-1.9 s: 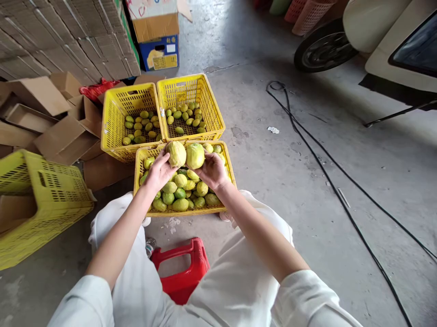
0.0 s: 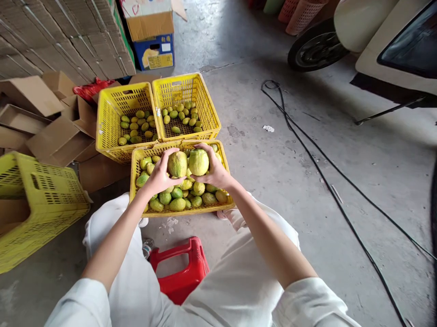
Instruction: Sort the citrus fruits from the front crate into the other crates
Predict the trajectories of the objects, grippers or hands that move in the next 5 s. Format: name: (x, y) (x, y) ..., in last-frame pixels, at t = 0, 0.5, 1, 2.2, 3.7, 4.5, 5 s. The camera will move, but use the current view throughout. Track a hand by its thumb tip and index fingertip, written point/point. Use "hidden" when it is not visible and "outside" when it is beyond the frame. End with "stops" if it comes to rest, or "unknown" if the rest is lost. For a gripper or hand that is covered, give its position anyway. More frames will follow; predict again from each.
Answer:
pale yellow wrinkled lemon: (178, 164) (178, 165) (172, 159) (171, 155) (166, 171) (172, 160) (167, 167)
left hand: (188, 180)/(178, 152) (183, 178)/(183, 154) (184, 171)/(169, 145) (176, 157)/(170, 139) (159, 144)/(171, 159) (162, 148)/(167, 150) (161, 150)/(170, 154)
right hand: (186, 179)/(192, 148) (186, 172)/(189, 150) (179, 175)/(186, 146) (191, 159)/(194, 139) (201, 148)/(195, 147) (208, 144)/(200, 145) (204, 144)/(194, 144)

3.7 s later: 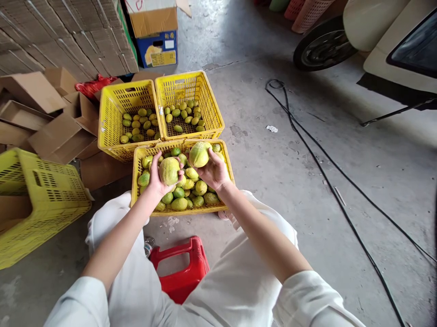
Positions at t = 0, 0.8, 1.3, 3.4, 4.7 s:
pale yellow wrinkled lemon: (169, 171) (176, 159) (170, 166) hidden hidden
left hand: (163, 143)/(174, 158) (166, 147)/(170, 149) (165, 149)/(173, 153) (170, 168)/(174, 175) (215, 157)/(206, 138)
right hand: (206, 147)/(199, 147) (212, 144)/(204, 145) (208, 144)/(198, 144) (220, 173)/(216, 177) (224, 178)/(230, 177)

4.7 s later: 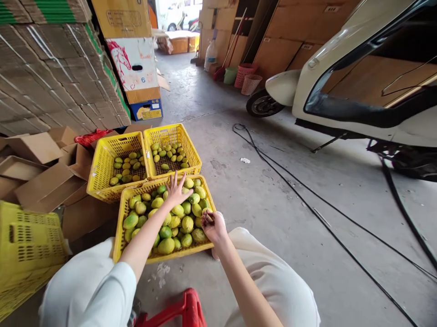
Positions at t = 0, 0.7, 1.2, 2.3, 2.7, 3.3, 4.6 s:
large yellow-green lemon: hidden hidden (178, 192) (143, 221) (146, 221) (145, 216) (147, 208)
smaller green lemon: hidden hidden hidden (175, 222) (176, 214) (172, 214) (172, 205)
left hand: (195, 194)/(187, 177) (184, 200)/(189, 191) (179, 196)/(180, 187) (141, 208)/(147, 208) (138, 206)/(148, 200) (137, 208)/(145, 200) (139, 204)/(147, 196)
right hand: (205, 213)/(210, 212) (205, 215)/(210, 216) (196, 202)/(199, 201) (168, 202)/(169, 211) (177, 199)/(171, 197) (169, 201)/(169, 198) (172, 196)/(168, 190)

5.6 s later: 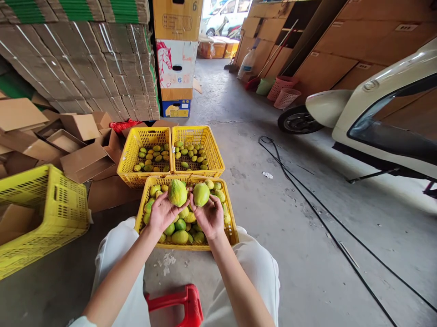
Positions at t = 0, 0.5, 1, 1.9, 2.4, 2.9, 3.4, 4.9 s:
large yellow-green lemon: (178, 193) (175, 196) (176, 200) (173, 201) (174, 199) (178, 197) stops
right hand: (205, 192)/(202, 180) (205, 190)/(200, 182) (202, 192)/(199, 184) (197, 198)/(200, 184) (202, 188)/(197, 183) stops

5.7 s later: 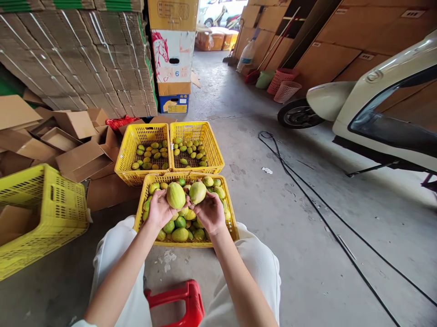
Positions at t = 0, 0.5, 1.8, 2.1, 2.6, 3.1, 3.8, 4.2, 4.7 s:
left hand: (167, 188)/(174, 180) (177, 192)/(180, 187) (168, 188)/(169, 180) (170, 188)/(170, 186) (170, 188)/(170, 181) (168, 189)/(171, 183) (176, 189)/(177, 181) (174, 187)/(173, 185) (168, 188)/(172, 184)
right hand: (203, 189)/(199, 176) (196, 189)/(195, 179) (198, 191)/(197, 181) (192, 192)/(196, 181) (201, 187)/(198, 177) (194, 191)/(198, 183) (195, 190)/(199, 181) (196, 189)/(196, 184) (202, 189)/(200, 187)

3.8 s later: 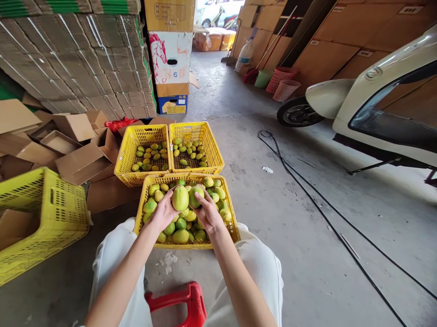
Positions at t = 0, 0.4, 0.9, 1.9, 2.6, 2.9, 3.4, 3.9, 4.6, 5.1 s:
large yellow-green lemon: (180, 198) (175, 195) (176, 195) (178, 206) hidden hidden (168, 231) (149, 158) hidden hidden
smaller green lemon: (196, 196) (191, 195) (198, 196) hidden (187, 158) hidden hidden hidden hidden hidden
small yellowish lemon: hidden hidden hidden hidden hidden hidden hidden hidden (173, 216) (163, 207)
left hand: (176, 191)/(176, 183) (174, 189)/(173, 186) (167, 190)/(171, 186) (180, 210)/(179, 198) (163, 210)/(163, 198) (165, 210)/(165, 199) (176, 221)/(173, 222) (133, 157)/(141, 157) (180, 221)/(177, 207) (172, 212)/(163, 205)
right hand: (194, 191)/(199, 182) (196, 190)/(196, 185) (201, 191)/(200, 188) (179, 208)/(183, 204) (200, 149)/(193, 148) (224, 134)/(211, 132) (229, 185)/(228, 190) (244, 200)/(242, 199) (256, 194)/(244, 188) (221, 205)/(222, 200)

